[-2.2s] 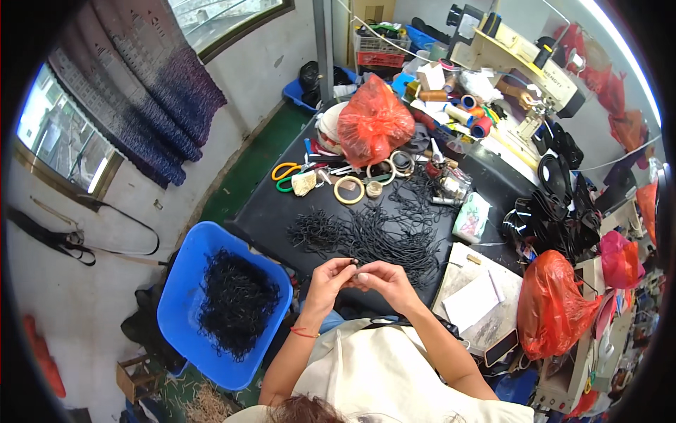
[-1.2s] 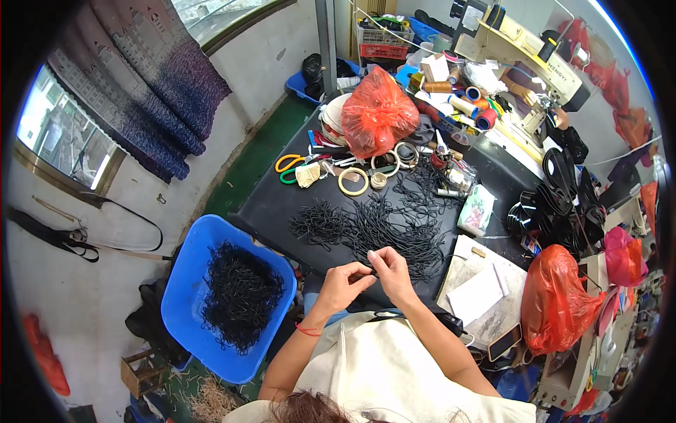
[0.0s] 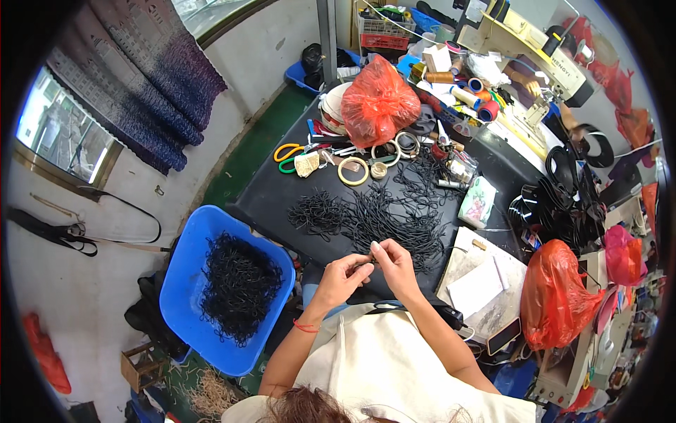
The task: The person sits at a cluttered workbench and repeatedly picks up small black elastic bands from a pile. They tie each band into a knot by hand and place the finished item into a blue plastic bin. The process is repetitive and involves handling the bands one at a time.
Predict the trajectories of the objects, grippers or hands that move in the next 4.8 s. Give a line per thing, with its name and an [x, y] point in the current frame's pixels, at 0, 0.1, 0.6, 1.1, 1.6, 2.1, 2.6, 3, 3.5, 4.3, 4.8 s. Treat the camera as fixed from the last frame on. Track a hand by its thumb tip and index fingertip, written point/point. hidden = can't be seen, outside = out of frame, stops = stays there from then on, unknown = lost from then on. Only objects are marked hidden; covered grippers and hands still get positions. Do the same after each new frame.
black elastic band: [370, 261] [370, 263] [366, 259] [370, 251] [366, 253] [377, 260] [363, 242] [364, 261] [363, 254] [365, 253] hidden
left hand: [369, 267]/[372, 264] [370, 268]/[373, 265] [371, 261]/[371, 261] [373, 252]/[373, 255] [368, 256]/[371, 257] [375, 262]/[372, 258] [364, 244]/[369, 236] [367, 260]/[374, 260] [361, 254]/[366, 250] [359, 249]/[362, 251] [332, 229]/[323, 221]
right hand: [373, 245]/[373, 255] [372, 246]/[373, 256] [371, 242]/[378, 255] [379, 243]/[377, 251] [376, 255]/[371, 256] [378, 240]/[381, 251] [384, 231]/[381, 236] [370, 241]/[364, 252] [382, 233]/[372, 240] [371, 255]/[369, 253] [387, 233]/[389, 231]

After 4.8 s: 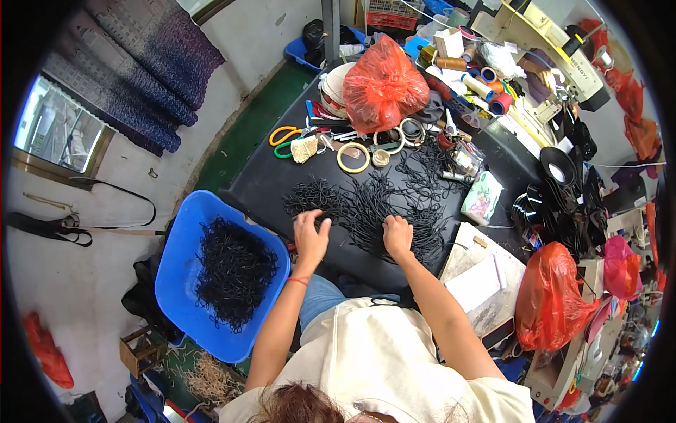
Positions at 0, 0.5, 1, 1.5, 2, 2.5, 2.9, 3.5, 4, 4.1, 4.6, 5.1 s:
black elastic band: hidden [387, 227] [368, 234] [372, 234] [357, 240] [361, 242] [366, 253] [365, 250] [363, 256] [365, 250] [380, 235] [381, 245]
left hand: [328, 220]/[319, 212] [377, 233]/[382, 232] [358, 232]/[364, 232] [358, 240]/[363, 239] [342, 231]/[347, 231] [352, 243]/[356, 243] [357, 259]/[362, 257] [354, 255]/[362, 244] [359, 252]/[363, 242] [360, 252]/[363, 243] [373, 239]/[371, 229] [382, 261]/[384, 239]
right hand: [386, 224]/[387, 222] [400, 232]/[400, 225] [377, 236]/[378, 221] [387, 232]/[387, 225] [374, 246]/[373, 240] [373, 247]/[374, 244] [379, 244]/[378, 240] [370, 256]/[368, 254] [370, 262]/[364, 260] [371, 259]/[369, 258] [381, 241]/[385, 243] [385, 240]/[383, 239]

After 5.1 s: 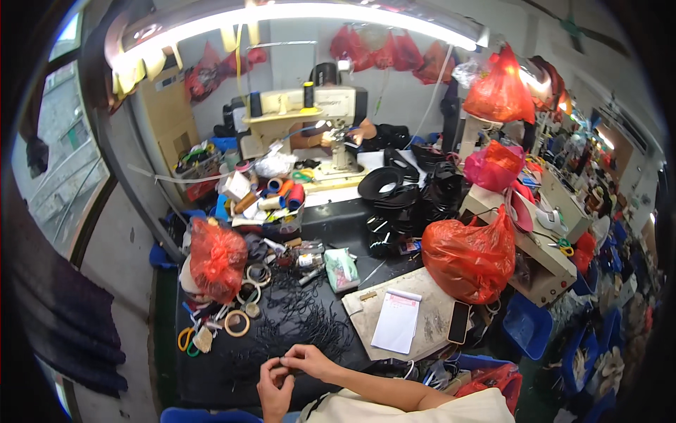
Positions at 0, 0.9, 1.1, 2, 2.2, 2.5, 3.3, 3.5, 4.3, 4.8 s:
black elastic band: [283, 365] [286, 370] [284, 366] [269, 373] [275, 377] [282, 376] [272, 373] [272, 372] [282, 372] [249, 371]
left hand: [292, 373]/[280, 361] [289, 371]/[290, 370] [283, 373]/[286, 373] [264, 369]/[273, 365] [272, 375]/[281, 374] [279, 377]/[287, 374] [268, 377]/[270, 371] [266, 377]/[268, 371] [279, 377]/[278, 371] [262, 370]/[261, 369]
right hand: [283, 360]/[284, 360] [281, 347]/[285, 351] [284, 342]/[283, 353] [269, 355]/[265, 354] [267, 361]/[268, 368] [270, 356]/[272, 365] [279, 371]/[276, 371] [279, 371]/[274, 370] [274, 359]/[282, 362] [295, 356]/[298, 352]

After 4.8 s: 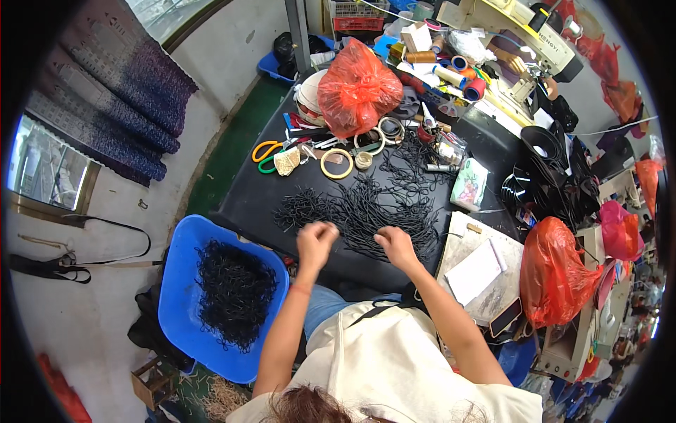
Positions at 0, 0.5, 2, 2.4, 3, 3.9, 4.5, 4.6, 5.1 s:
black elastic band: hidden hidden [355, 244] [357, 247] [356, 258] [352, 255] [351, 260] stops
left hand: [334, 231]/[333, 229] [338, 232]/[333, 221] [332, 233]/[338, 235] [354, 251]/[357, 249] [352, 265]/[359, 260] [350, 258]/[347, 251] [355, 272]/[346, 254] [357, 269]/[354, 258] [359, 268]/[362, 263]
right hand: [376, 237]/[380, 234] [375, 230]/[377, 226] [371, 247]/[369, 240] [366, 253]/[365, 247] [370, 256]/[370, 251] [357, 259]/[359, 261] [359, 249]/[362, 250] stops

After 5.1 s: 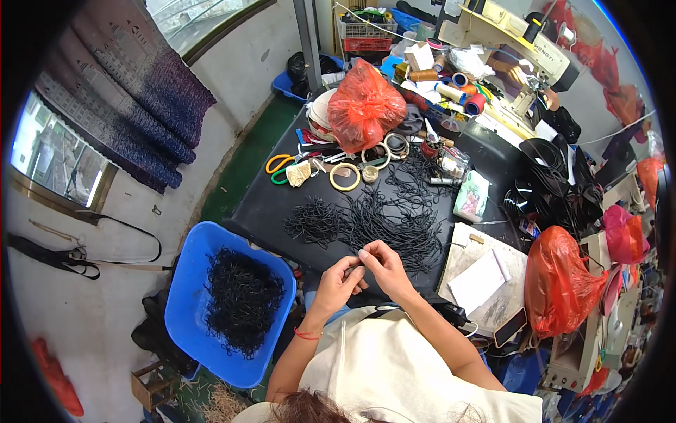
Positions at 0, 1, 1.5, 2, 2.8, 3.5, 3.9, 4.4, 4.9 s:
black elastic band: [357, 264] [353, 264] [347, 260] [342, 247] [357, 264] [370, 265] hidden hidden hidden
left hand: [363, 269]/[366, 265] [359, 266]/[363, 267] [351, 261]/[355, 264] [342, 245]/[351, 239] [357, 262]/[368, 264] [363, 262]/[365, 258] [323, 221]/[313, 211] [368, 242]/[369, 236] [361, 239]/[366, 238]
right hand: [364, 251]/[364, 256] [368, 245]/[368, 253] [359, 257]/[355, 256] [358, 256]/[355, 254] [366, 240]/[359, 249] [371, 251]/[377, 259] [374, 248]/[378, 243] [387, 240]/[387, 235] [374, 231]/[373, 227]

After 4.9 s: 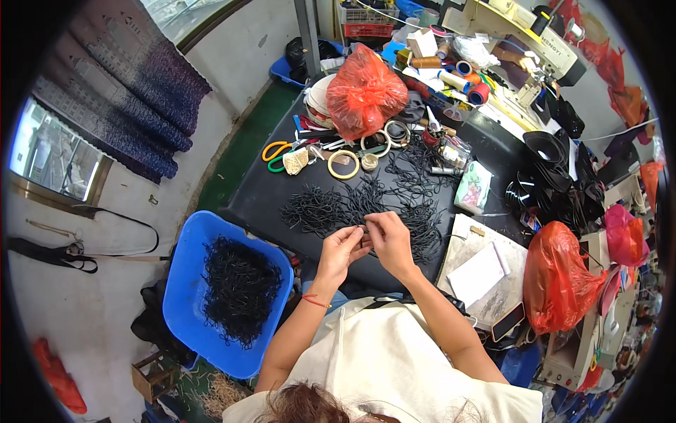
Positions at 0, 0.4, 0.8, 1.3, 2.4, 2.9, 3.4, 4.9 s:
black elastic band: [364, 227] [358, 229] [361, 236] [364, 240] [359, 238] [360, 252] [367, 250] [356, 247]
left hand: [359, 231]/[365, 229] [353, 229]/[359, 229] [345, 226]/[352, 228] [357, 238]/[363, 240] [356, 240]/[355, 234] [367, 261]/[359, 241] [366, 254]/[367, 248] [361, 250]/[364, 251]
right hand: [374, 223]/[373, 218] [367, 234]/[365, 227] [372, 240]/[370, 234] [375, 240]/[373, 234] [363, 241]/[368, 247] [367, 234]/[367, 240] [369, 234]/[368, 244] [369, 244]/[366, 246]

